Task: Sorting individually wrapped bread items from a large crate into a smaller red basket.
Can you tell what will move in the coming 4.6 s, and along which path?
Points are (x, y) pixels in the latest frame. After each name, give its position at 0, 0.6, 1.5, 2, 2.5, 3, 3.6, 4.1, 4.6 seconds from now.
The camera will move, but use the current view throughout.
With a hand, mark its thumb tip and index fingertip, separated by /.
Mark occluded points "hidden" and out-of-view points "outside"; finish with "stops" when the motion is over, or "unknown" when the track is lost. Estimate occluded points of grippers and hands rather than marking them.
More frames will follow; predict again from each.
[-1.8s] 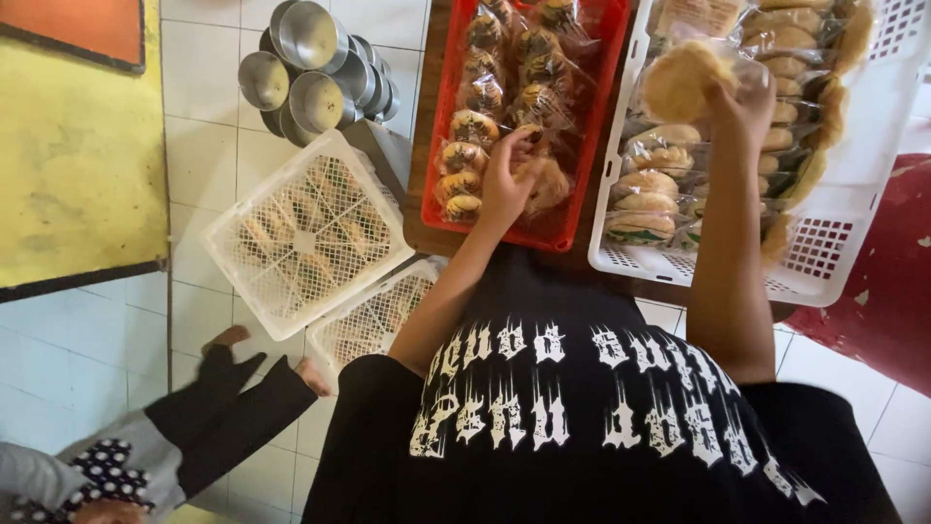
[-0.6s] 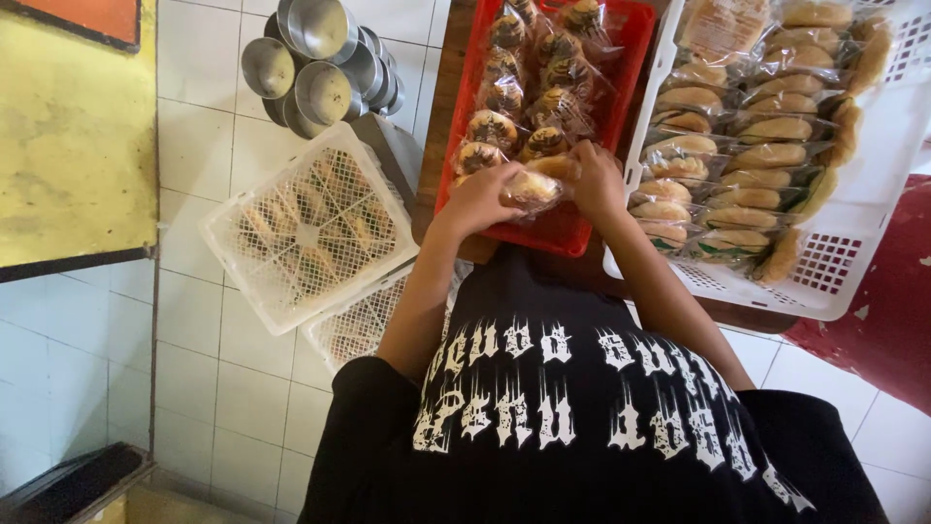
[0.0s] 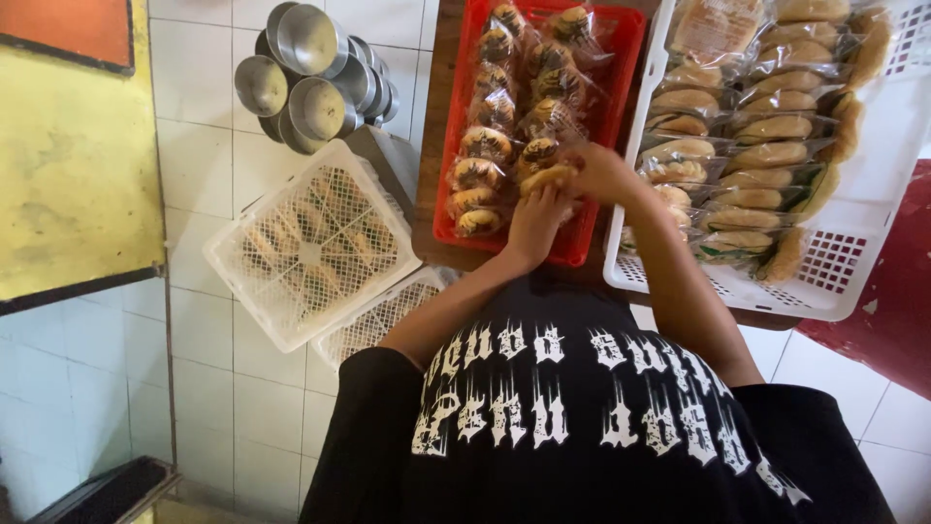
wrapped flat golden bun: (714, 25) (708, 13) (636, 121) (558, 183) (550, 222) (521, 222) (552, 228) (555, 228) (552, 211)
left hand: (569, 212)/(567, 185) (531, 205)/(541, 184) (540, 187)/(526, 167) (550, 189)/(529, 154) (544, 214)/(549, 207) (571, 217)/(557, 199) (538, 219)/(531, 198) (531, 225)/(532, 213) (533, 193)/(533, 190)
right hand: (556, 182)/(557, 162) (708, 23)/(745, 20) (663, 143)/(657, 133) (585, 186)/(585, 163) (602, 183)/(612, 161) (607, 186)/(610, 172) (594, 199)/(592, 194) stops

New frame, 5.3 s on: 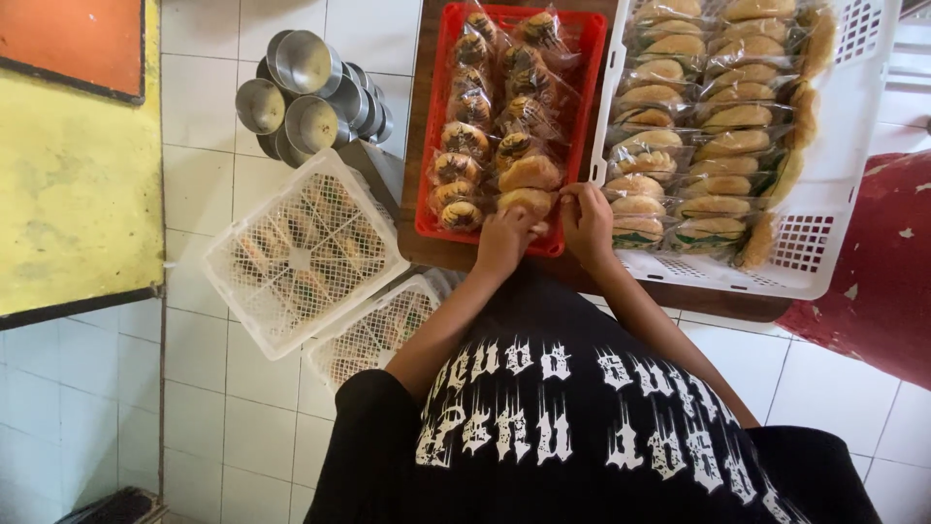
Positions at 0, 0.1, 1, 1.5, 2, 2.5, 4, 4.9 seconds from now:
red plastic basket: (509, 128) (509, 128) (523, 131) (526, 137) (517, 145) (513, 139) (499, 155) (493, 152)
left hand: (534, 234)/(535, 221) (531, 233)/(532, 223) (439, 160)/(433, 152) (448, 166)/(441, 163) (446, 168)/(442, 181) (440, 168)/(442, 186) (427, 196)/(423, 202) (420, 193)/(408, 199)
right hand: (569, 196)/(566, 193) (569, 197)/(566, 193) (563, 221)/(574, 183) (573, 199)/(598, 166) (578, 190)/(591, 173) (584, 187)/(588, 185) (570, 196)/(576, 182) (587, 226)/(606, 192)

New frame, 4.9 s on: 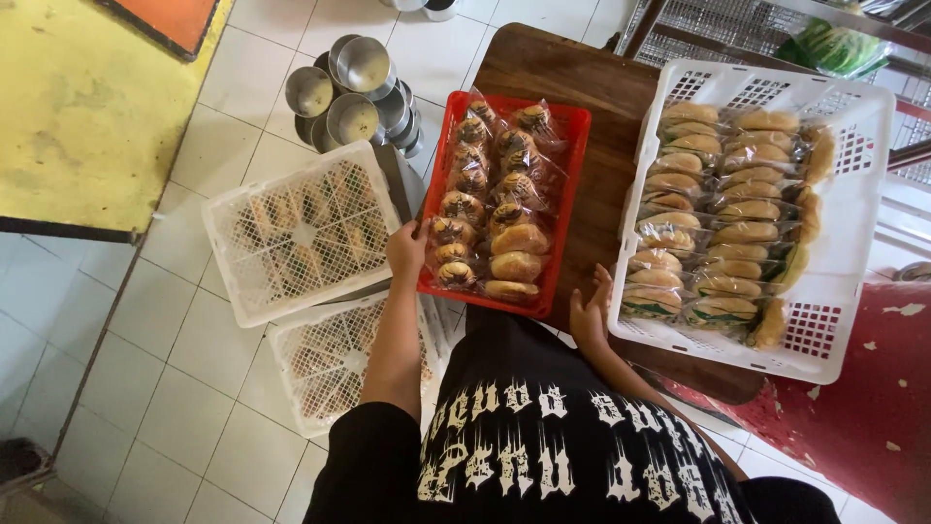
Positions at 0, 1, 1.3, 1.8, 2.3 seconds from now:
left hand: (427, 220)/(414, 222) (430, 224)/(417, 233) (431, 224)/(420, 228) (432, 228)/(423, 231) (439, 233)/(430, 233)
right hand: (574, 291)/(598, 265) (587, 285)/(613, 264) (585, 284)/(617, 265) (584, 276)/(610, 268) (586, 269)/(612, 261)

